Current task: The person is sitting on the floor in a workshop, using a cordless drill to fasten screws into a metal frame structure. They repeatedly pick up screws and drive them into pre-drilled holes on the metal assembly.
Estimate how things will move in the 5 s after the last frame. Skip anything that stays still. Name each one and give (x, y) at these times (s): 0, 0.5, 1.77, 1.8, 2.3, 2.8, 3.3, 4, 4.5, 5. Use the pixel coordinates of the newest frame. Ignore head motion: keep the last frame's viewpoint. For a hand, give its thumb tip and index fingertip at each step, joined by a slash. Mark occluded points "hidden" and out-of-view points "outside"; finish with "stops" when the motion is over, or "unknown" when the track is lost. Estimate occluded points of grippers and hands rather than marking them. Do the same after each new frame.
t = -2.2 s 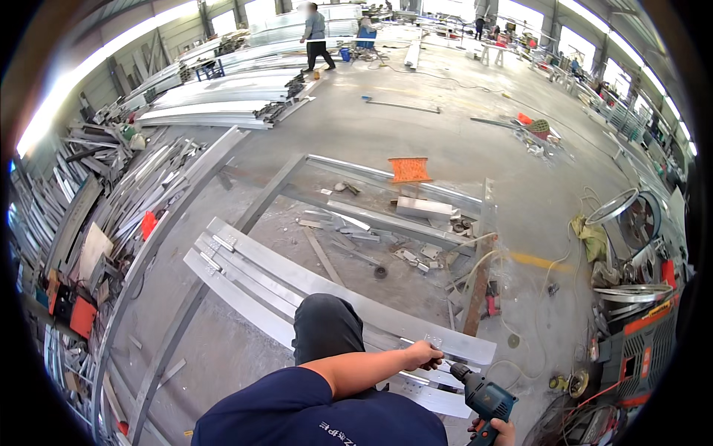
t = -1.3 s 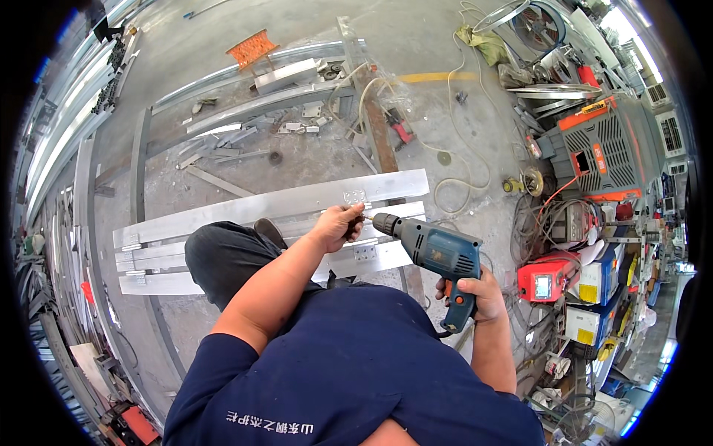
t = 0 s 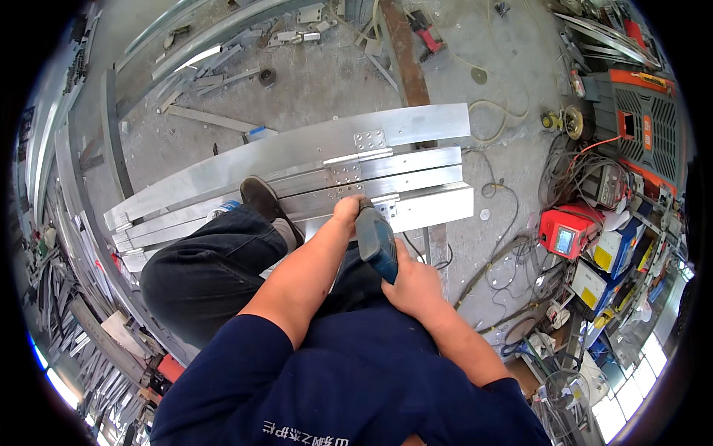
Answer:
blue and gray electric drill: (377, 240) (371, 230) (374, 230) (374, 230) (373, 229) (371, 226) (374, 221) stops
left hand: (362, 194)/(370, 200) (360, 190)/(367, 194) (362, 190)/(367, 194) (362, 189)/(367, 194) (362, 189)/(367, 193) (359, 188)/(364, 206) (376, 194)/(381, 207) stops
right hand: (387, 282)/(400, 238) (384, 268)/(393, 226) (390, 269)/(396, 225) (390, 268)/(396, 224) (389, 268)/(395, 225) (390, 262)/(395, 220) (395, 250)/(394, 209) (396, 247)/(392, 208) (398, 241)/(393, 209) (398, 237)/(392, 206)

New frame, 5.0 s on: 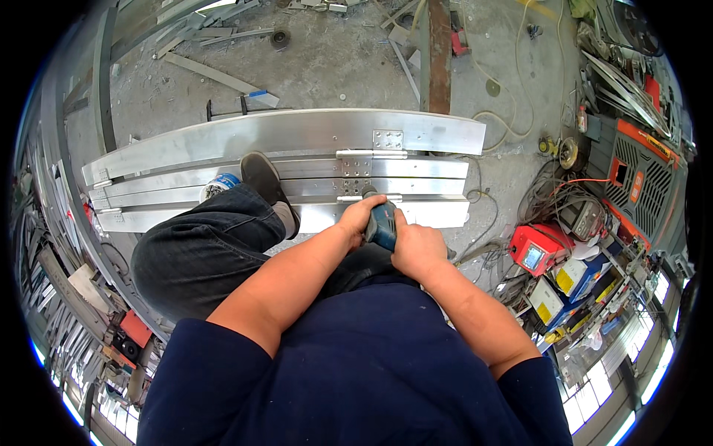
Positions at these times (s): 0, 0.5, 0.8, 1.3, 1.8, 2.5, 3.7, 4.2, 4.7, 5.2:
blue and gray electric drill: (381, 224) (381, 225) (382, 224) (384, 216) (405, 237) (500, 320) (498, 338) (502, 336) (512, 328) (535, 342)
small metal screw: hidden hidden hidden hidden hidden (372, 191) (432, 255) (444, 267) (483, 265) (570, 310)
left hand: (382, 195)/(387, 208) (384, 197)/(386, 209) (383, 196)/(387, 207) (378, 187)/(384, 205) (359, 185)/(359, 205) (377, 179)/(379, 192) (445, 249)/(482, 209) (452, 277)/(486, 218) outside/(535, 409) outside
right hand: (404, 246)/(402, 215) (403, 248)/(401, 215) (404, 250)/(402, 212) (406, 243)/(407, 209) (420, 276)/(422, 247) (496, 373)/(494, 323) (485, 385)/(494, 336) (487, 382)/(493, 338) (500, 361)/(489, 347) (512, 357)/(505, 362)

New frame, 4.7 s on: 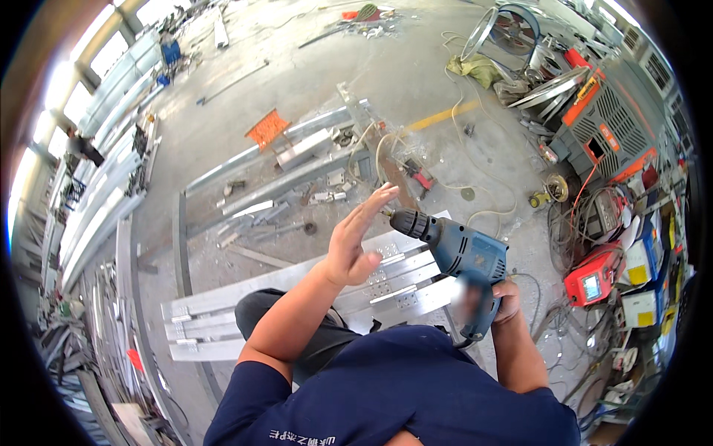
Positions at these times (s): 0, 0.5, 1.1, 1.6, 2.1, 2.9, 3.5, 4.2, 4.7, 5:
blue and gray electric drill: (468, 253) (507, 248) (485, 238) (385, 267) (370, 276) (367, 275) stops
small metal screw: (383, 211) (426, 187) (405, 176) hidden hidden hidden hidden hidden hidden hidden
left hand: (378, 256)/(383, 191) (468, 315)/(499, 298) (386, 165)/(408, 166) (370, 276)/(378, 277) (375, 296)/(382, 297) (376, 294)/(382, 297) (373, 284)/(377, 294) (380, 284)/(383, 291) stops
right hand: (498, 290)/(474, 284) (509, 283)/(480, 272) (503, 283)/(476, 284) (407, 302)/(408, 280) (397, 313)/(392, 289) (394, 310)/(390, 287) (383, 309)/(381, 289) (389, 303)/(388, 284) stops

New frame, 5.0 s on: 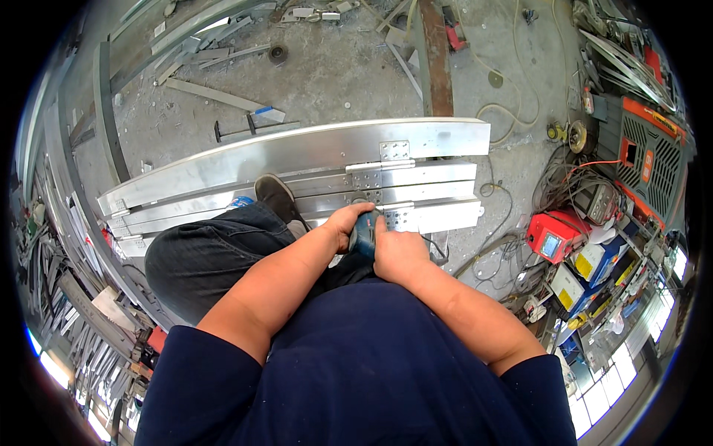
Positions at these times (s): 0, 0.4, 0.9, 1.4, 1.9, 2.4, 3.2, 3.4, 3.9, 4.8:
blue and gray electric drill: (363, 233) (363, 233) (363, 231) (365, 226) (362, 225) (358, 235) (381, 258) (381, 258) (381, 258) (367, 234)
left hand: (374, 203)/(375, 214) (374, 202)/(374, 213) (373, 201)/(375, 212) (373, 197)/(376, 208) (373, 194)/(375, 204) (357, 174)/(342, 192) (242, 215)/(239, 211) (252, 205)/(242, 197) (234, 210)/(235, 203) (154, 226)/(165, 235)
right hand: (384, 255)/(387, 220) (384, 254)/(386, 219) (385, 253)/(386, 218) (388, 248)/(386, 213) (383, 243)/(386, 220) (374, 240)/(380, 212) (523, 229)/(522, 229) (519, 234)/(517, 231) (486, 231)/(486, 227) (379, 224)/(388, 203)

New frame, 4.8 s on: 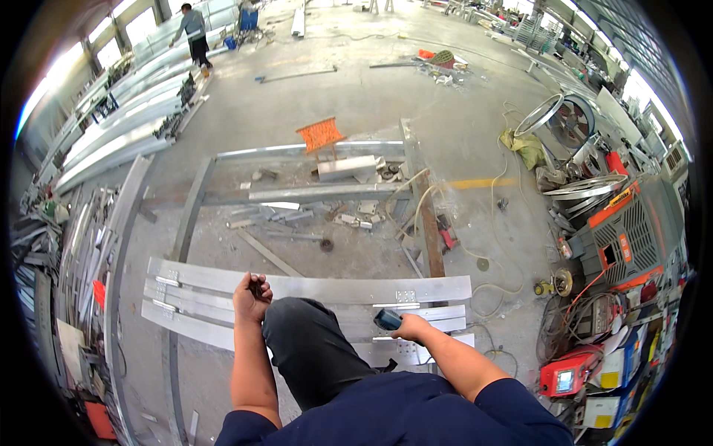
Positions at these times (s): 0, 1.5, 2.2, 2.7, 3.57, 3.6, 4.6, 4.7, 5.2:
blue and gray electric drill: (388, 320) (513, 359) (518, 357) (495, 356) (495, 355) (496, 356) (502, 357) stops
small metal screw: hidden (425, 315) (396, 274) (401, 315) (402, 311) (402, 311) (411, 306) (413, 306) (416, 303)
left hand: (245, 271)/(253, 279) (429, 311)/(424, 311) (394, 277)/(395, 278) (400, 311)/(400, 318) (398, 310)/(399, 316) (398, 308)/(398, 315) (404, 298)/(409, 302) stops
right hand: (394, 337)/(400, 327) (501, 387)/(480, 379) (501, 390)/(489, 374) (483, 386)/(474, 367) stops

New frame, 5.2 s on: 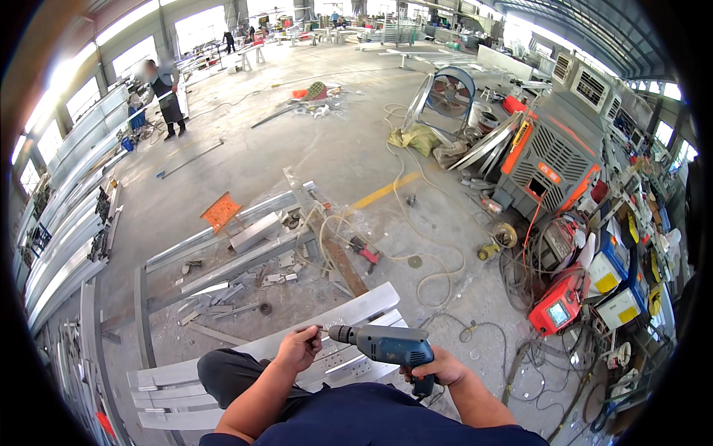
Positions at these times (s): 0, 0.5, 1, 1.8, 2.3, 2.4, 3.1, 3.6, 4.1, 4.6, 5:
blue and gray electric drill: (392, 346) (367, 346) (350, 372) (339, 363) stops
left hand: (312, 326)/(318, 329) (323, 329)/(326, 329) (338, 374)/(342, 376) (337, 361)/(341, 361) (335, 359)/(340, 359) (336, 359)/(341, 360) (332, 349)/(337, 358) stops
right hand: (415, 375)/(403, 361) (381, 371)/(382, 351) (369, 386)/(365, 364) (355, 378)/(351, 354) (354, 377)/(350, 354) (354, 377)/(349, 353) (346, 374)/(346, 354) (346, 370)/(344, 352) stops

